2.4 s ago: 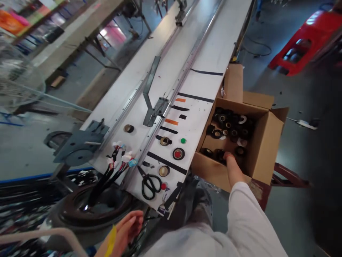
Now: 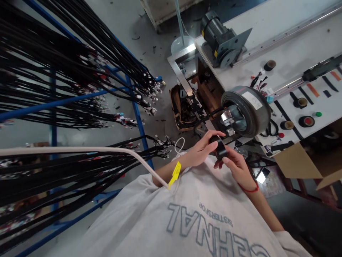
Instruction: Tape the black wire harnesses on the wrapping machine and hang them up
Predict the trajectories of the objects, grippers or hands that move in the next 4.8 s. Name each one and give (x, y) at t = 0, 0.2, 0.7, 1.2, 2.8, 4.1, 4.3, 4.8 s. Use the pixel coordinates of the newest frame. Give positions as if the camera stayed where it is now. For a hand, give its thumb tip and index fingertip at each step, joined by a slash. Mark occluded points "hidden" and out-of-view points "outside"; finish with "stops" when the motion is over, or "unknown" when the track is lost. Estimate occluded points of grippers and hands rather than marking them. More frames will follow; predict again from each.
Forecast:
black tape roll: (218, 147) (223, 150) (225, 146) (221, 145) (229, 130) hidden hidden hidden
left hand: (217, 141)/(226, 136) (222, 151)/(235, 143) (224, 140)/(229, 139) (223, 140)/(228, 140) (233, 128)/(231, 129) (224, 124)/(222, 125) (231, 127)/(226, 124) (225, 120)/(221, 121)
right hand: (223, 158)/(217, 154) (225, 157)/(219, 154) (230, 154)/(222, 153) (226, 154)/(217, 152) (235, 134)/(233, 139) (222, 137)/(226, 122) (229, 143)/(229, 129) (229, 120)/(229, 123)

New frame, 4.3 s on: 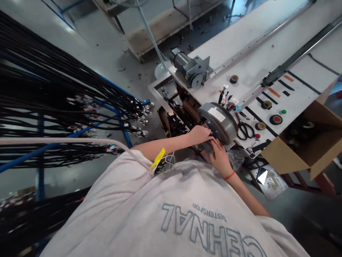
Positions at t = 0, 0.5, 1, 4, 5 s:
black wire harness: (196, 127) (198, 129) (201, 131) (227, 103) (198, 140)
left hand: (211, 136)/(207, 135) (203, 131)/(201, 133) (200, 131)/(197, 141) (210, 129)/(214, 132) (196, 150)/(189, 153)
right hand: (212, 152)/(209, 139) (205, 132)/(208, 134) (208, 134)/(210, 140) (273, 111)/(279, 105) (267, 127)/(279, 130)

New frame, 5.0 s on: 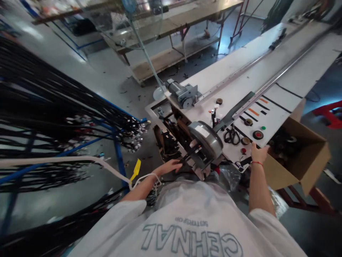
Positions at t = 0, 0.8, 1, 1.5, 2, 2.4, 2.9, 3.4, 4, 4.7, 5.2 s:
black wire harness: (188, 156) (190, 151) (191, 152) (186, 156) (188, 152) (188, 155) (189, 153) (192, 150) (185, 157) (184, 157) (193, 153)
left hand: (185, 166)/(179, 170) (188, 155)/(183, 165) (188, 156)/(183, 165) (182, 163)/(180, 168) (185, 157)/(184, 165) (184, 161)/(183, 169) (189, 158)/(186, 162) (190, 154)/(190, 156) (179, 168)/(178, 170) (180, 161)/(181, 165) (190, 156)/(189, 160)
right hand: (251, 141)/(262, 144) (247, 147)/(254, 154) stops

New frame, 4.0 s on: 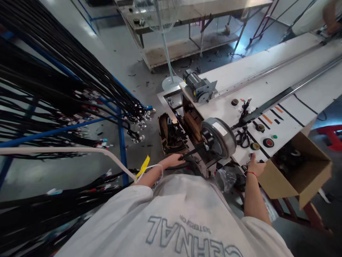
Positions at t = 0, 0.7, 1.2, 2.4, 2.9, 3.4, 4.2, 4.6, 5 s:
black-handled scissors: (243, 137) (243, 137) (243, 137) (243, 137) (242, 137) (241, 137) (218, 177) (240, 150) (241, 147)
black wire harness: (191, 152) (193, 152) (202, 150) (196, 153) (200, 144) (210, 144) (197, 129) (205, 150) (208, 147)
left hand: (185, 162)/(182, 163) (189, 155)/(188, 159) (199, 152)/(197, 156) (194, 155)/(191, 159) (201, 143)/(201, 152) (210, 149)/(206, 148) (197, 131)/(194, 130) (206, 144)/(210, 143) (212, 150)/(211, 153)

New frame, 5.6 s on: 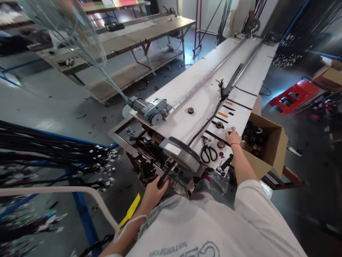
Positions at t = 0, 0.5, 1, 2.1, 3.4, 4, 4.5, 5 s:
black wire harness: (167, 175) (168, 169) (162, 160) (166, 162) (162, 179) (162, 184) (166, 178) (168, 178)
left hand: (168, 180)/(165, 184) (167, 173)/(166, 179) (160, 161)/(161, 170) (163, 164)/(164, 172) (162, 186)/(163, 189) (160, 191)/(160, 195) (165, 184)/(165, 187) (168, 182)/(167, 184)
right hand: (227, 133)/(233, 128) (221, 133)/(225, 127) (170, 164)/(171, 164) (175, 164)/(177, 167) (220, 150)/(233, 150) (223, 150)/(235, 152) (222, 150)/(234, 152) outside

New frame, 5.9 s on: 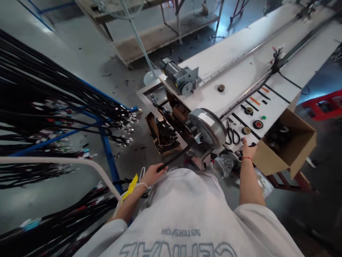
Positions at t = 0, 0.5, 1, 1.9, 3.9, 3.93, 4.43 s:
black wire harness: (176, 156) (179, 153) (191, 144) (184, 151) (172, 148) (170, 148) (171, 154)
left hand: (168, 168)/(164, 173) (176, 159)/(176, 159) (187, 147)/(187, 151) (175, 160)/(174, 163) (154, 157)/(155, 155) (153, 156)/(154, 153) (152, 170)/(153, 171)

